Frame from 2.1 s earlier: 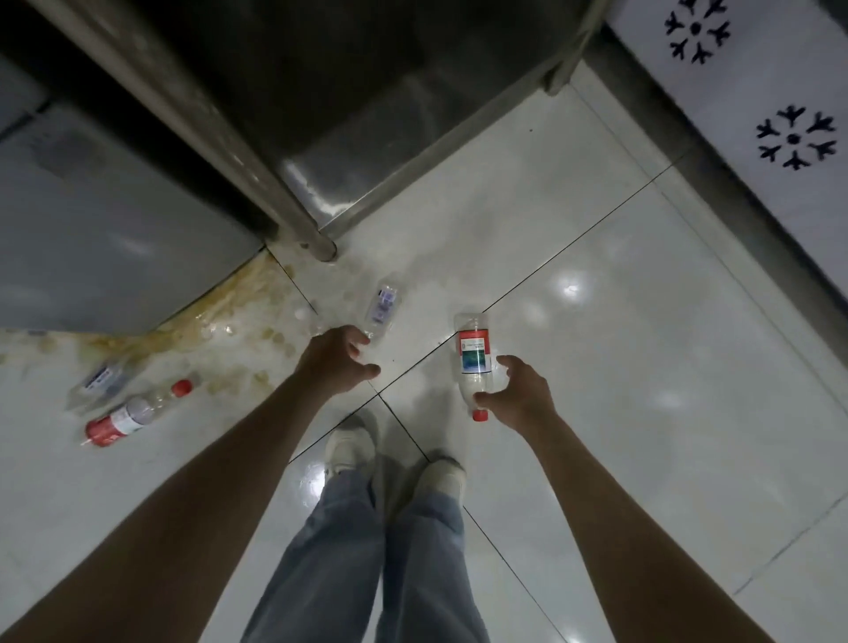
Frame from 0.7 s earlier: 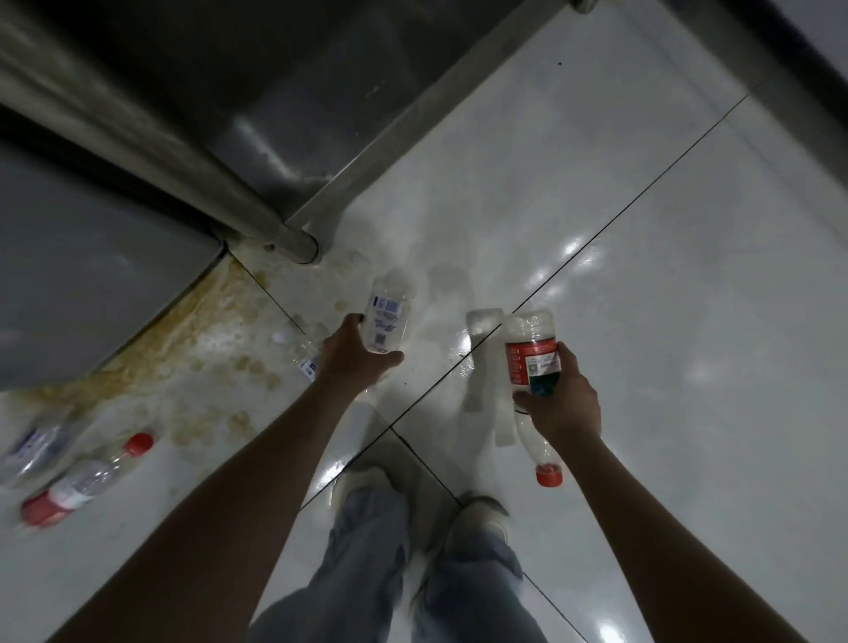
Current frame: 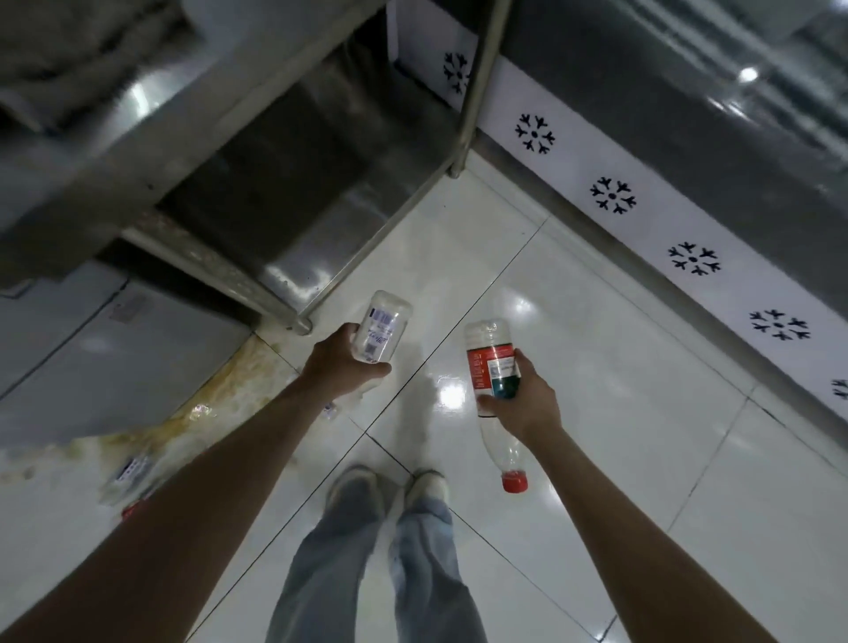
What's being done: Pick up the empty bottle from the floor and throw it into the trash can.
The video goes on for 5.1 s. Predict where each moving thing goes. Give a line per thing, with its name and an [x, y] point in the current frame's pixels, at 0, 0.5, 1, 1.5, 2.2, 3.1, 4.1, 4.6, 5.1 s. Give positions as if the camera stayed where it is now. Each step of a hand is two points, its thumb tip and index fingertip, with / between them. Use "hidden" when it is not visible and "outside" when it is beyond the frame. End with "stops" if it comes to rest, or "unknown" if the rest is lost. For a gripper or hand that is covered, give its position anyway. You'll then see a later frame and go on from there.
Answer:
small clear bottle with blue-white label: [375, 341] [397, 356] [496, 441] outside outside outside outside outside outside
red-capped bottle with red-green label: [498, 400] [571, 486] outside outside outside outside outside outside outside
left hand: [391, 366]/[365, 332] [416, 407]/[393, 350] [530, 528]/[500, 413] outside outside outside outside outside outside
right hand: [479, 400]/[509, 352] [544, 475]/[595, 411] outside outside outside outside outside outside outside

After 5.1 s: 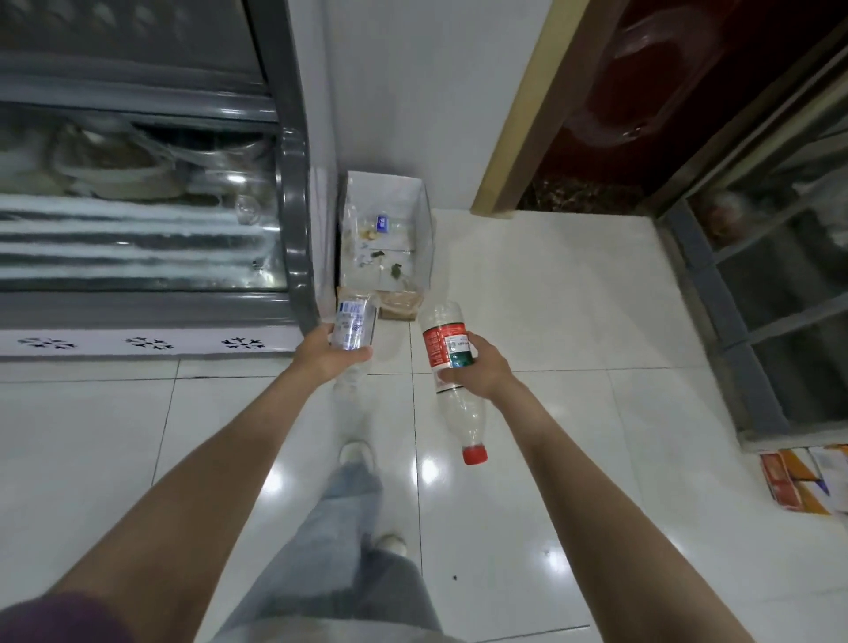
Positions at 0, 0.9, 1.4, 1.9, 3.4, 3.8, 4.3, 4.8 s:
small clear bottle with blue-white label: [351, 338] [372, 207] [383, 169] [368, 171] [376, 242] stops
red-capped bottle with red-green label: [456, 379] [463, 215] [454, 173] [420, 175] [405, 251] stops
left hand: [378, 347]/[349, 338] [392, 213]/[379, 215] [396, 171]/[384, 177] [378, 172]/[361, 176] [382, 244]/[371, 245] [379, 238]/[369, 239] [386, 216]/[376, 213] [394, 188]/[388, 184]
right hand: [436, 374]/[456, 337] [450, 208]/[457, 191] [444, 166]/[445, 157] [412, 168]/[422, 163] [398, 248]/[408, 244] [401, 238]/[409, 234] [409, 215]/[416, 209] [427, 181]/[432, 177]

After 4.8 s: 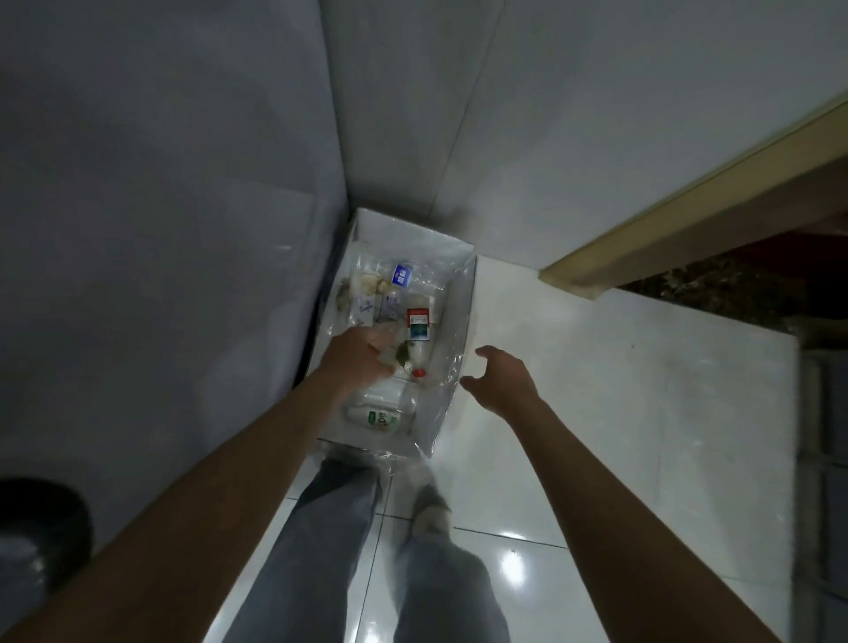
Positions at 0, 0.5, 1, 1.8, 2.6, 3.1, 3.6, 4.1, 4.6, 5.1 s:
left hand: [393, 373]/[387, 345] [399, 493]/[392, 454] outside outside unknown
right hand: [461, 376]/[477, 347] [501, 507]/[504, 458] outside/[514, 581] outside outside unknown

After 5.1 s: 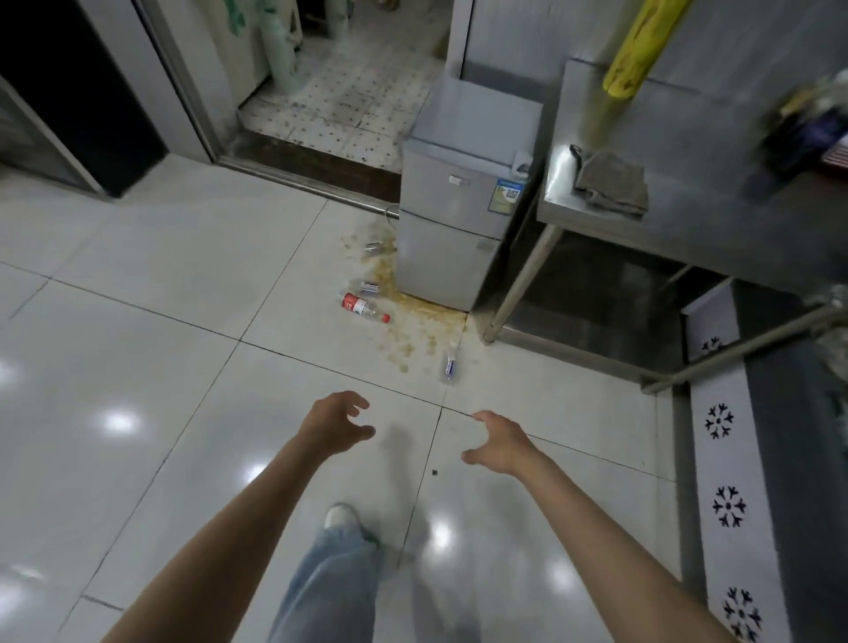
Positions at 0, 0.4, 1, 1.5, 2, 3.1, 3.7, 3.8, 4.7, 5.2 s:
red-capped bottle with red-white label: [363, 308] [363, 308] [363, 308] [363, 308] [361, 305] [376, 311] [352, 276] [348, 272] [338, 410] [361, 581]
small clear bottle with blue-white label: [450, 365] [450, 365] [450, 365] [450, 365] [447, 359] [439, 362] [414, 348] [409, 348] [343, 583] outside
left hand: [373, 429]/[365, 408] [367, 337]/[367, 321] [383, 295]/[385, 285] [372, 309]/[379, 296] [370, 318]/[384, 304] [386, 318]/[394, 301] [362, 284]/[373, 268] [356, 281]/[369, 265] [320, 450]/[362, 424] outside/[385, 631]
right hand: [462, 454]/[475, 412] [434, 360]/[452, 337] [431, 320]/[446, 311] [406, 337]/[426, 330] [428, 355]/[443, 337] [427, 354]/[449, 340] [400, 328]/[433, 314] [393, 327]/[429, 313] [302, 585]/[371, 573] outside

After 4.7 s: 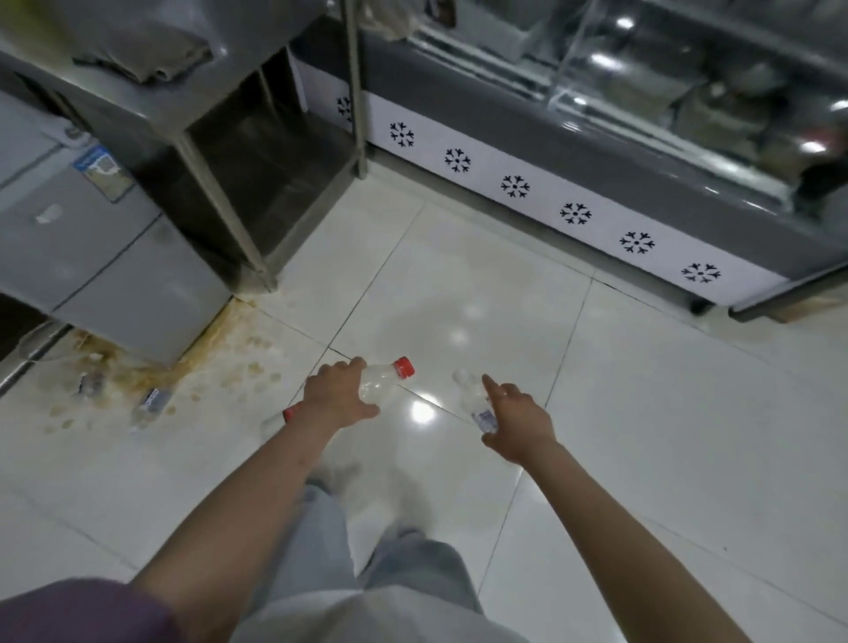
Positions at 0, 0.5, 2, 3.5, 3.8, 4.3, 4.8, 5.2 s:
red-capped bottle with red-white label: [339, 395] [508, 390] outside outside outside outside outside [809, 253]
small clear bottle with blue-white label: [482, 411] [625, 462] outside outside outside outside outside [835, 262]
left hand: [378, 408]/[362, 368] [530, 415]/[520, 372] outside outside outside outside outside [825, 244]/[802, 240]
right hand: [485, 429]/[486, 371] [629, 483]/[648, 430] outside outside outside outside outside outside/[847, 248]

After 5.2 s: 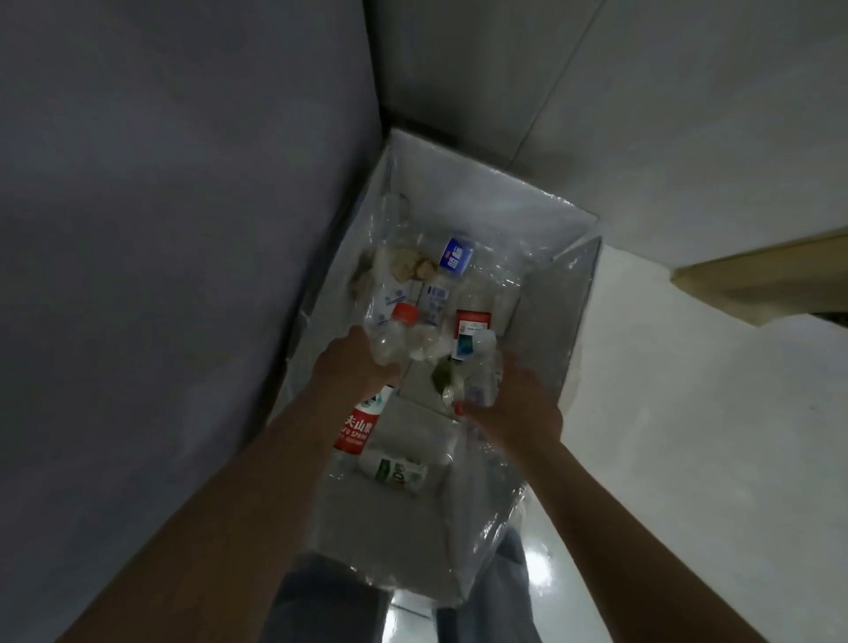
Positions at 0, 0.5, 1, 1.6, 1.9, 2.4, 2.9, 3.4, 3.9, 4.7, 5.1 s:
red-capped bottle with red-white label: [375, 387] [396, 330] [396, 328] [396, 328] [396, 328] [396, 328] [396, 328] [396, 328] [396, 328] hidden hidden
small clear bottle with blue-white label: [481, 381] [468, 334] [445, 365] [445, 365] [445, 365] [445, 365] [445, 365] [445, 365] [445, 365] hidden hidden
left hand: [401, 367]/[365, 342] [421, 316]/[397, 292] [394, 344]/[383, 312] [360, 461]/[362, 384] outside/[269, 605] unknown
right hand: [457, 399]/[491, 354] [445, 349]/[482, 307] [458, 365]/[470, 331] [512, 532]/[544, 447] outside unknown

